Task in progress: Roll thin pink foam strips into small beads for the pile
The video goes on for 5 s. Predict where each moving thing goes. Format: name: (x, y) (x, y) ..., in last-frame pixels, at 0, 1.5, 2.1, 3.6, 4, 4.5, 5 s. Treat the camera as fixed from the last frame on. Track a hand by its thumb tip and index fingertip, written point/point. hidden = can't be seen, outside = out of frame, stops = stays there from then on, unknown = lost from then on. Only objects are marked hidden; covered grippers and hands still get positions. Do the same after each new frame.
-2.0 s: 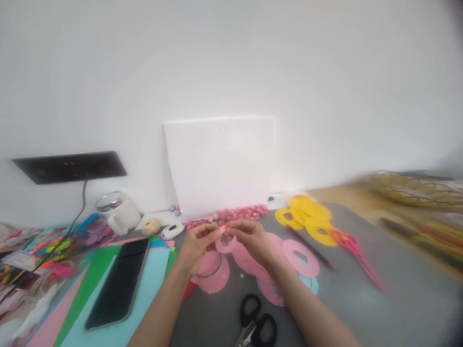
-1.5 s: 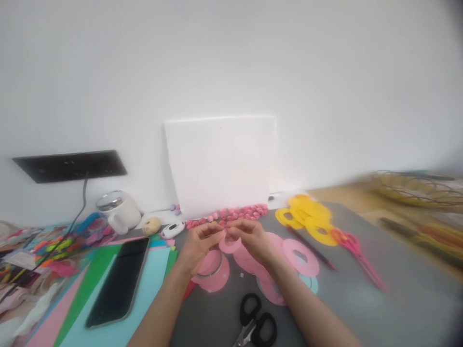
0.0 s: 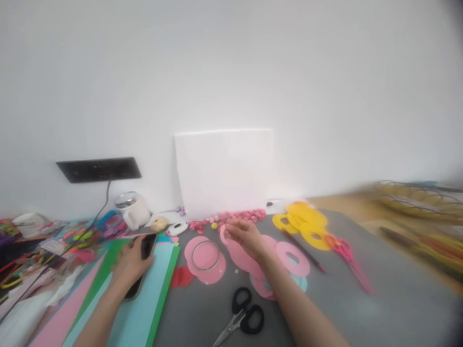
pink foam strip rolled into a bead: (226, 233) (219, 237) (220, 239) (218, 239) (215, 237) (217, 237) (219, 236)
left hand: (149, 252)/(143, 239) (221, 234)/(219, 240) (222, 237)/(222, 243) (217, 234)/(220, 239) stops
right hand: (229, 227)/(228, 229) (222, 232)/(222, 234) (219, 234)/(223, 234) (220, 238)/(217, 239) (218, 240)/(212, 237) (221, 237)/(214, 240) (222, 235)/(221, 236)

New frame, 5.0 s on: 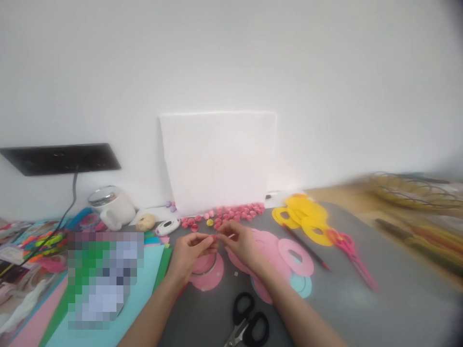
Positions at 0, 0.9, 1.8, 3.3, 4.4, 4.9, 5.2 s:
pink foam strip rolled into a bead: (216, 237) (215, 239) (216, 237) (215, 234) (196, 222) (186, 218) (183, 218)
black-handled scissors: (245, 325) (245, 325) (245, 325) (245, 325) (245, 325) (245, 325) (240, 333)
thin roll of tape: (204, 262) (204, 262) (204, 262) (204, 262) (201, 245) (198, 239) (196, 238)
left hand: (214, 238)/(214, 239) (215, 242)/(215, 240) (218, 240)/(216, 235) (215, 239)/(217, 232) (198, 228)/(199, 219) (188, 224)/(187, 215) (186, 223)/(185, 214)
right hand: (219, 237)/(218, 237) (221, 241)/(214, 245) (222, 240)/(220, 245) (218, 240)/(216, 244) (215, 238)/(213, 237) (234, 264)/(223, 270) (251, 331)/(239, 330)

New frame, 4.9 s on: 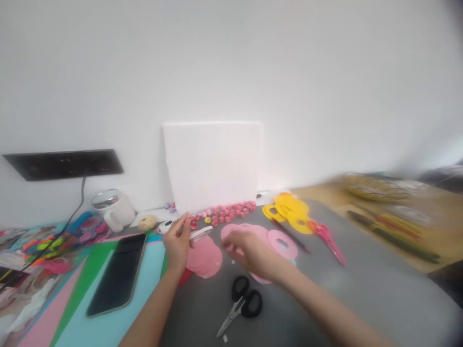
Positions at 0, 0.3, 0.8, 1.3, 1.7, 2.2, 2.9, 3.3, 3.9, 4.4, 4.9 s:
pink foam strip rolled into a bead: (188, 215) (186, 215) (183, 215) (183, 216) (186, 215) (206, 226) (207, 221) (208, 224) (211, 227) stops
black-handled scissors: (240, 303) (239, 309) (219, 246) (216, 245) (224, 243) (235, 278) (237, 265) stops
thin roll of tape: (200, 232) (198, 231) (197, 231) (197, 230) (199, 232) (205, 251) stops
left hand: (191, 219)/(189, 213) (189, 219)/(187, 211) (186, 218)/(185, 212) (186, 219)/(185, 212) (188, 220)/(188, 212) (209, 229)/(212, 225) (208, 226)/(209, 219) (209, 228)/(211, 221) (211, 230)/(215, 224) (212, 234)/(217, 229) (212, 231)/(215, 225)
right hand: (232, 250)/(223, 255) (249, 307)/(238, 308) (223, 262)/(218, 243) (221, 257)/(210, 241) (235, 256)/(222, 240) (241, 272)/(237, 282) (223, 287)/(218, 282) (223, 289)/(221, 291) (211, 225)/(213, 232) (216, 232)/(221, 237) (215, 232)/(214, 233)

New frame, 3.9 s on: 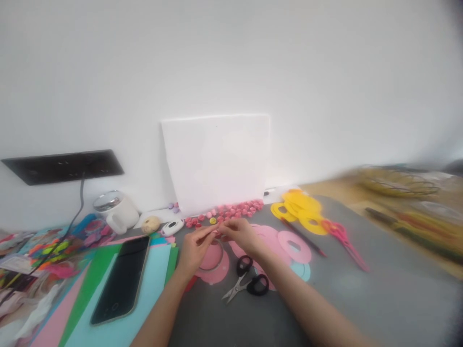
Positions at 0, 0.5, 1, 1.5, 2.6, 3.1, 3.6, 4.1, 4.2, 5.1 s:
pink foam strip rolled into a bead: (216, 229) (220, 232) (217, 232) (218, 228) (219, 231) (221, 231) (221, 231) (221, 231) (221, 231) (206, 223)
left hand: (216, 233)/(220, 226) (218, 237)/(223, 231) (217, 234)/(220, 227) (217, 233)/(220, 226) (218, 234)/(223, 228) (218, 234)/(225, 229) (217, 234)/(225, 228) (217, 235)/(225, 230) (217, 235)/(225, 230) (204, 226)/(204, 218)
right hand: (216, 228)/(218, 235) (221, 235)/(227, 240) (220, 234)/(219, 235) (220, 228)/(222, 227) (223, 234)/(217, 234) (224, 232)/(219, 235) (224, 232)/(220, 236) (224, 235)/(219, 238) (223, 234)/(220, 238) (222, 243)/(223, 245)

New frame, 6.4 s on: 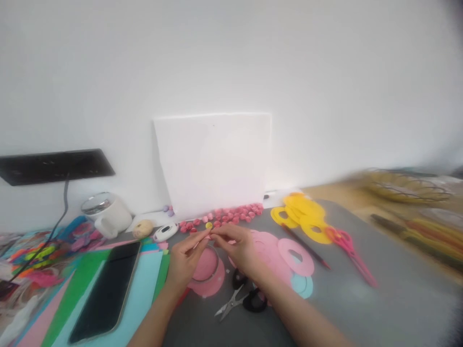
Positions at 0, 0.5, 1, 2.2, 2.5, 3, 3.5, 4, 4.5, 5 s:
pink foam strip rolled into a bead: (210, 235) (209, 236) (207, 238) (211, 239) (209, 238) (209, 238) (208, 239) (208, 239) (260, 215) (258, 215)
left hand: (209, 241)/(211, 231) (209, 241)/(210, 230) (207, 238)/(207, 231) (210, 242)/(213, 239) (208, 239)/(209, 236) (209, 240)/(210, 236) (209, 240)/(207, 235) (208, 239)/(209, 242) (203, 234)/(205, 239) (198, 238)/(201, 237)
right hand: (214, 236)/(210, 237) (214, 241)/(206, 238) (211, 245)/(207, 240) (216, 236)/(213, 241) (212, 245)/(208, 235) (211, 245)/(206, 232) (214, 248)/(201, 235) (213, 247)/(204, 240) (258, 217)/(257, 218) (259, 217)/(257, 218)

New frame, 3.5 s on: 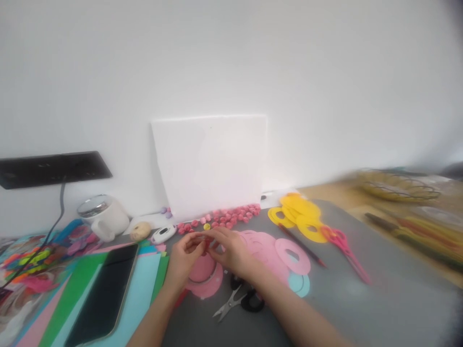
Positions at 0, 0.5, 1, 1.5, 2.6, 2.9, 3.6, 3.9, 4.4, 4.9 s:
pink foam strip rolled into a bead: (206, 240) (206, 240) (257, 215) (255, 216) hidden hidden hidden hidden hidden hidden
pink spiral-cut foam ring: (292, 255) (292, 255) (292, 255) (292, 255) (288, 254) (217, 238) (208, 238) (206, 239) (200, 234) (202, 250)
left hand: (207, 241)/(205, 236) (207, 240)/(207, 243) (201, 235)/(203, 240) (196, 239)/(200, 238) (201, 236)/(206, 239) (201, 237)/(206, 223) (217, 250)/(202, 221) (209, 246)/(212, 237) (202, 236)/(210, 233) (205, 238)/(204, 231)
right hand: (212, 248)/(199, 236) (211, 248)/(202, 241) (256, 218)/(254, 219) (257, 217)/(254, 218) (287, 238)/(296, 242) (223, 225)/(223, 225) (219, 231)/(216, 223) (219, 230)/(214, 228) (215, 233)/(211, 232) (214, 240)/(214, 234)

